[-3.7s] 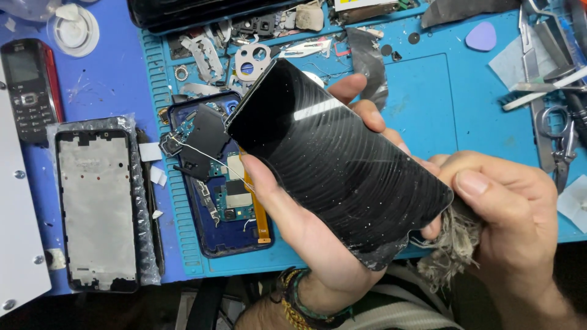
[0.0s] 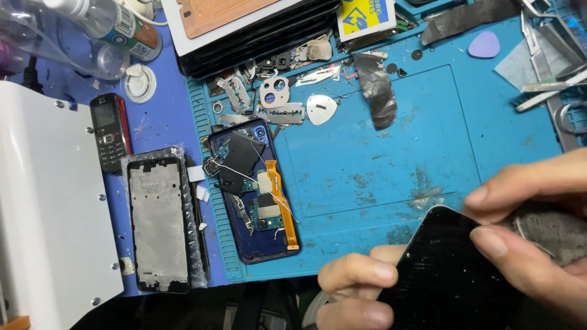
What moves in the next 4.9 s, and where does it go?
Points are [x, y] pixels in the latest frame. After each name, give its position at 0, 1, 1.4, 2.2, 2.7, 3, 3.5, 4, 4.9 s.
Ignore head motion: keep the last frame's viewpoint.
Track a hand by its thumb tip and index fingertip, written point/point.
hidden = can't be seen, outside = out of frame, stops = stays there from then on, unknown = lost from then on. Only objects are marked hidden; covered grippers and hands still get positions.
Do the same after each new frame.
black phone display panel: [445, 289] [443, 288] [445, 289] [450, 291] [450, 292] [450, 290] [450, 288] [449, 288] [384, 270]
frayed grey cleaning rag: [548, 235] [542, 219] [526, 210] [524, 207] [518, 205] [518, 205] [521, 203] [520, 202] [537, 231]
left hand: [389, 325]/[382, 317] [375, 297]/[365, 288] [409, 326]/[392, 316] [392, 318]/[385, 304] [395, 314]/[388, 300] [403, 314]/[393, 298] [395, 307]/[384, 298] [402, 304]/[388, 294] [353, 270]/[332, 256]
right hand: [483, 240]/[484, 193] [491, 227]/[448, 203] [471, 224]/[457, 225] [475, 217]/[450, 217] [465, 214]/[453, 217] [467, 214]/[457, 219] [472, 214]/[450, 215] [475, 208]/[450, 214] [513, 184]/[476, 184]

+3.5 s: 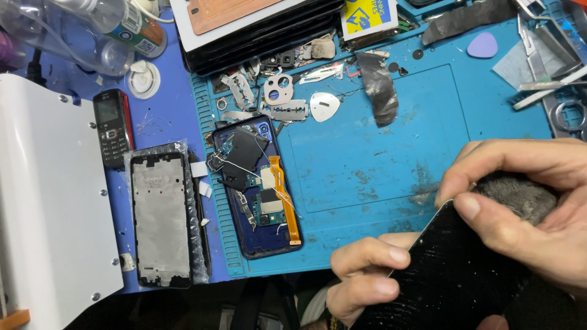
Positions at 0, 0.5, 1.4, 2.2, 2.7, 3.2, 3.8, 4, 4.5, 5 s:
black phone display panel: [449, 280] [448, 280] [383, 264] [396, 265] [404, 267] [431, 270] [459, 270] [409, 267] [377, 251] [367, 241]
frayed grey cleaning rag: [516, 197] [515, 195] [532, 225] [526, 224] [529, 223] [534, 223] [534, 223] [535, 221] [501, 192] [501, 199]
left hand: [396, 298]/[385, 289] [402, 296]/[389, 286] [353, 265]/[332, 251] [396, 273]/[343, 253] [442, 282]/[352, 266] [459, 288]/[377, 303] [462, 279]/[438, 324] [452, 291]/[359, 272] [456, 272]/[350, 208] [429, 257]/[335, 196]
right hand: [470, 208]/[449, 210] [472, 202]/[448, 208] [508, 180]/[473, 181] [475, 226]/[464, 229] [481, 223]/[466, 228] [489, 224]/[464, 213] [490, 218]/[464, 210] [491, 220]/[464, 208] [441, 198]/[447, 194] [530, 114]/[464, 164]

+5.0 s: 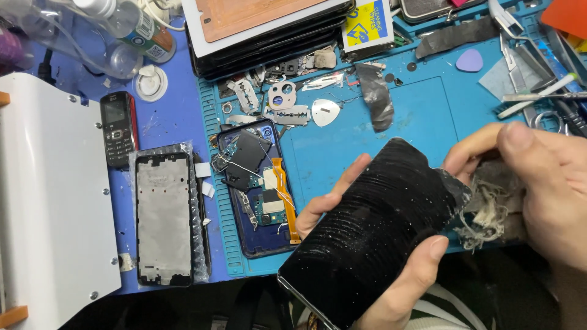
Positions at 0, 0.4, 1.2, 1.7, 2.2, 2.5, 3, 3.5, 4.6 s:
black phone display panel: [374, 238] [365, 234] [360, 225] [345, 221] [345, 214] [339, 210] [340, 211] [341, 220] [335, 222]
frayed grey cleaning rag: [488, 204] [472, 231] [470, 231] [456, 244] [457, 241] [458, 241] [458, 240] [452, 243] [446, 241]
left hand: [432, 251]/[343, 197] [431, 242]/[339, 201] [421, 233]/[337, 206] [431, 234]/[364, 164] [433, 236]/[364, 160] [426, 230]/[362, 155] [418, 218]/[353, 156] [423, 222]/[360, 164] [413, 216]/[341, 164]
right hand: [510, 128]/[454, 173] [448, 184]/[425, 180] [444, 166]/[419, 165] [436, 167]/[417, 172] [443, 174]/[424, 173] [443, 183]/[427, 186] [451, 188]/[420, 181] [442, 182]/[418, 178] [432, 178]/[402, 167]

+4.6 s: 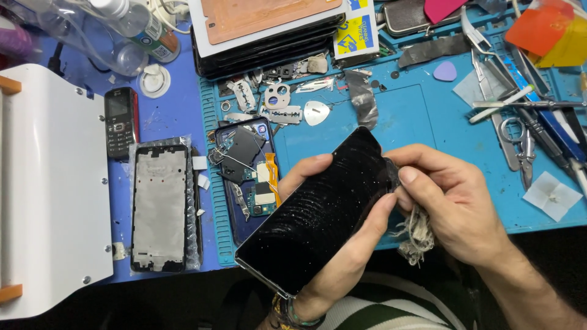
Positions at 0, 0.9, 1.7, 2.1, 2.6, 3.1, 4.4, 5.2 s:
black phone display panel: [318, 213] [310, 199] [302, 190] [304, 182] [307, 183] [305, 184] [303, 196] [301, 194]
frayed grey cleaning rag: [415, 231] [411, 227] [402, 227] [406, 228] [410, 221] [418, 218] [406, 222] [401, 226]
left hand: [385, 204]/[324, 157] [375, 197]/[315, 149] [342, 183]/[302, 146] [341, 179]/[303, 138] [345, 182]/[305, 140] [344, 183]/[305, 141] [349, 188]/[300, 158] [346, 186]/[296, 156]
right hand: [403, 175]/[379, 167] [400, 176]/[380, 176] [392, 175]/[377, 194] [385, 183]/[374, 191] [406, 170]/[375, 183] [412, 164]/[390, 176] [387, 175]/[373, 180] [379, 182]/[377, 199]

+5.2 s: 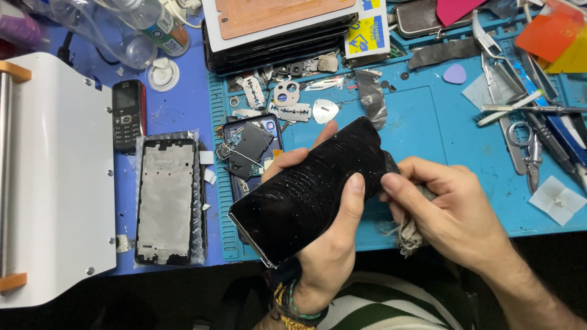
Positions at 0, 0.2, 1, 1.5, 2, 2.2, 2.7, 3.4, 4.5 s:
left hand: [359, 186]/[311, 154] [355, 186]/[307, 154] [361, 190]/[315, 157] [361, 187]/[314, 152] [361, 185]/[316, 147] [361, 185]/[316, 146] [361, 185]/[316, 147] [361, 188]/[316, 146] [365, 187]/[320, 143]
right hand: [389, 184]/[386, 201] [406, 176]/[393, 206] [401, 180]/[398, 212] [397, 184]/[385, 211] [396, 183]/[400, 218] [406, 185]/[407, 215] [394, 186]/[393, 214] [395, 192]/[387, 211] [415, 194]/[408, 221]

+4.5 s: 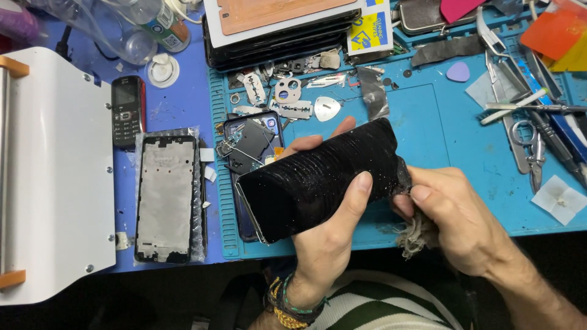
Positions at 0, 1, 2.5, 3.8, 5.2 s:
black phone display panel: [321, 181] [323, 183] [325, 192] [338, 194] [335, 199]
frayed grey cleaning rag: [418, 233] [426, 230] [425, 224] [420, 215] [448, 231]
left hand: [369, 183]/[323, 138] [372, 186]/[329, 142] [380, 190]/[331, 156] [419, 200]/[364, 135] [423, 203]/[357, 144]
right hand: [419, 191]/[411, 218] [408, 187]/[405, 201] [418, 168]/[396, 161] [416, 155]/[392, 157] [430, 180]/[396, 163]

